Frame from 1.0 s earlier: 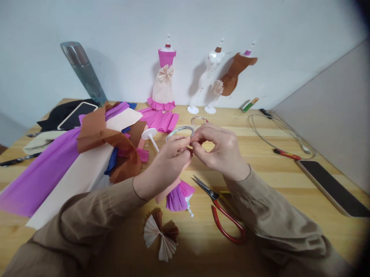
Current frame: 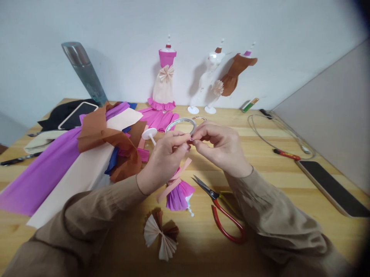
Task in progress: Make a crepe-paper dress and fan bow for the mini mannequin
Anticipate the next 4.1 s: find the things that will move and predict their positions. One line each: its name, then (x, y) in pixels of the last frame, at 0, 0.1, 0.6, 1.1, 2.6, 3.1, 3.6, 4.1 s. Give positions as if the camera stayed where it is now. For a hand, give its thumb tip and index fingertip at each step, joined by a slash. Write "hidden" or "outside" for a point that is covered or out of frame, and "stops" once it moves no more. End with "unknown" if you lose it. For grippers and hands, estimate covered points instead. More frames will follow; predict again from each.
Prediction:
white double-sided tape roll: (181, 129) (181, 128) (180, 118) (180, 125) (196, 126) (197, 127) (196, 127) (194, 128)
left hand: (187, 145)/(195, 149) (187, 145)/(195, 150) (189, 145)/(199, 142) (188, 144)/(203, 139) (189, 144)/(192, 139) (182, 142)/(188, 142) (179, 137)/(180, 145) (185, 140)/(185, 146)

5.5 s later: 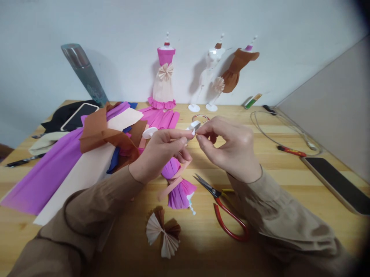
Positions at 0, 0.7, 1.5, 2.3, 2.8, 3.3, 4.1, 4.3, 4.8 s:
white double-sided tape roll: (195, 128) (195, 128) (194, 130) (188, 127) (191, 127) (184, 127) (177, 122) (178, 120) (194, 132)
left hand: (189, 140)/(197, 139) (191, 142)/(190, 143) (188, 146)/(190, 144) (183, 140)/(179, 157) (184, 144)/(192, 142) (183, 140)/(183, 153) (182, 142)/(180, 149) (184, 144)/(181, 150) (185, 143)/(186, 149)
right hand: (202, 134)/(198, 141) (200, 138)/(200, 147) (197, 142)/(194, 150) (196, 142)/(194, 151) (196, 141)/(195, 149) (195, 141)/(194, 150) (193, 145)/(192, 150) (194, 146)/(193, 150) (206, 141)/(208, 144)

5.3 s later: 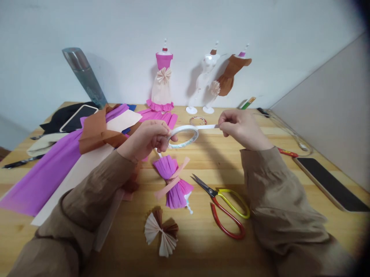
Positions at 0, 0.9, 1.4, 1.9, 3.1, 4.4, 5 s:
white double-sided tape roll: (183, 137) (177, 121) (186, 125) (184, 125) (186, 123) (197, 134) (191, 126)
red and yellow handled scissors: (219, 201) (219, 201) (219, 201) (219, 201) (222, 201) (251, 179) (224, 195)
white tape backing strip: (203, 127) (206, 136) (205, 139) (204, 143) (205, 149) (206, 155) (211, 149)
left hand: (170, 134)/(169, 137) (156, 121)/(156, 124) (166, 130)/(170, 131) (161, 127)/(161, 128) (162, 125)/(162, 128) (173, 134)/(171, 138) (167, 129)/(166, 132)
right hand: (220, 128)/(221, 129) (233, 128)/(226, 128) (172, 148)/(177, 145) (267, 100)/(242, 123) (228, 208)/(215, 188) (242, 163)/(225, 166) (225, 195)/(212, 178)

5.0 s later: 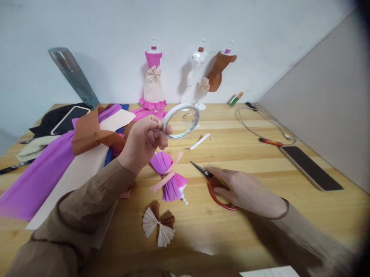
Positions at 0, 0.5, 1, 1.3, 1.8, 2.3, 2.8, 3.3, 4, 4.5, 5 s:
white double-sided tape roll: (181, 121) (182, 121) (183, 125) (184, 126) (184, 126) (192, 140) (193, 143) (196, 139) (198, 136) (198, 138) (189, 129)
white tape backing strip: (200, 142) (205, 137) (214, 137) (208, 135) (213, 137) hidden hidden hidden hidden hidden hidden
left hand: (159, 125)/(158, 128) (159, 125)/(158, 128) (161, 127)/(160, 130) (162, 128)/(161, 131) (163, 128)/(162, 133) (175, 139)/(172, 140) (169, 135)/(166, 135) (166, 136)/(165, 137) (170, 138)/(172, 139) (179, 140)/(178, 141) (175, 135)/(173, 136)
right hand: (218, 186)/(206, 171) (193, 158)/(186, 146) (217, 140)/(212, 136) (212, 139)/(206, 138) (222, 141)/(219, 142) (213, 138)/(196, 132) (211, 141)/(206, 149) (211, 136)/(209, 144) (216, 132)/(214, 140) (216, 131)/(214, 141) (207, 134)/(200, 127)

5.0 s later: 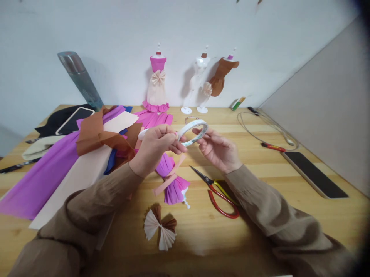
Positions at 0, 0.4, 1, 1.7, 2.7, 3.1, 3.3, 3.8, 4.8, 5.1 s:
white double-sided tape roll: (192, 132) (188, 128) (179, 120) (181, 119) (189, 125) (193, 128) (194, 131) (200, 133) stops
red and yellow handled scissors: (216, 189) (216, 189) (216, 190) (215, 181) (218, 176) (221, 172) (221, 172) (221, 169) (218, 170) (214, 171)
left hand: (178, 138)/(177, 139) (172, 132)/(171, 135) (170, 130)/(169, 132) (167, 134)/(169, 134) (179, 134)/(177, 140) (185, 136)/(183, 142) (187, 138)/(184, 144) (192, 141)/(186, 149) (193, 145)/(188, 152) (193, 145)/(188, 153)
right hand: (209, 138)/(203, 131) (208, 143)/(212, 134) (223, 190)/(219, 188) (218, 181)/(201, 166) unknown

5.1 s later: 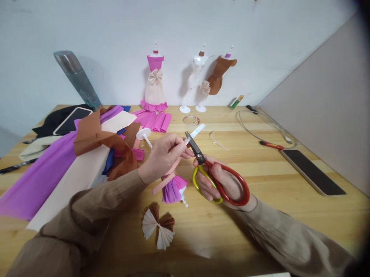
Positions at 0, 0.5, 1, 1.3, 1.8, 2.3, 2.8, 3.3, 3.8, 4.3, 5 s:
white double-sided tape roll: (197, 132) (193, 130) (180, 117) (191, 125) (191, 129) (195, 143) (195, 151) stops
red and yellow handled scissors: (210, 169) (211, 168) (201, 161) (202, 163) stops
small pink taped paper piece: (186, 142) (186, 142) hidden hidden hidden hidden (177, 134) (187, 142) (188, 144) (206, 138) (190, 169)
left hand: (190, 144)/(186, 152) (188, 144)/(183, 151) (175, 127)/(172, 134) (183, 136)/(180, 142) (181, 143)/(178, 151) (182, 145)/(178, 152) (179, 135)/(172, 142) (185, 145)/(181, 152) (185, 146)/(182, 154) (176, 144)/(169, 154) (172, 162)/(173, 170)
right hand: (214, 161)/(197, 166) (215, 159)/(199, 170) (204, 165)/(199, 156) (206, 159)/(201, 157) (217, 131)/(210, 122) (211, 145)/(201, 151) (203, 152)/(200, 156) (195, 139)/(187, 141) (191, 142)/(197, 148) (211, 139)/(216, 147) (198, 169)/(198, 172)

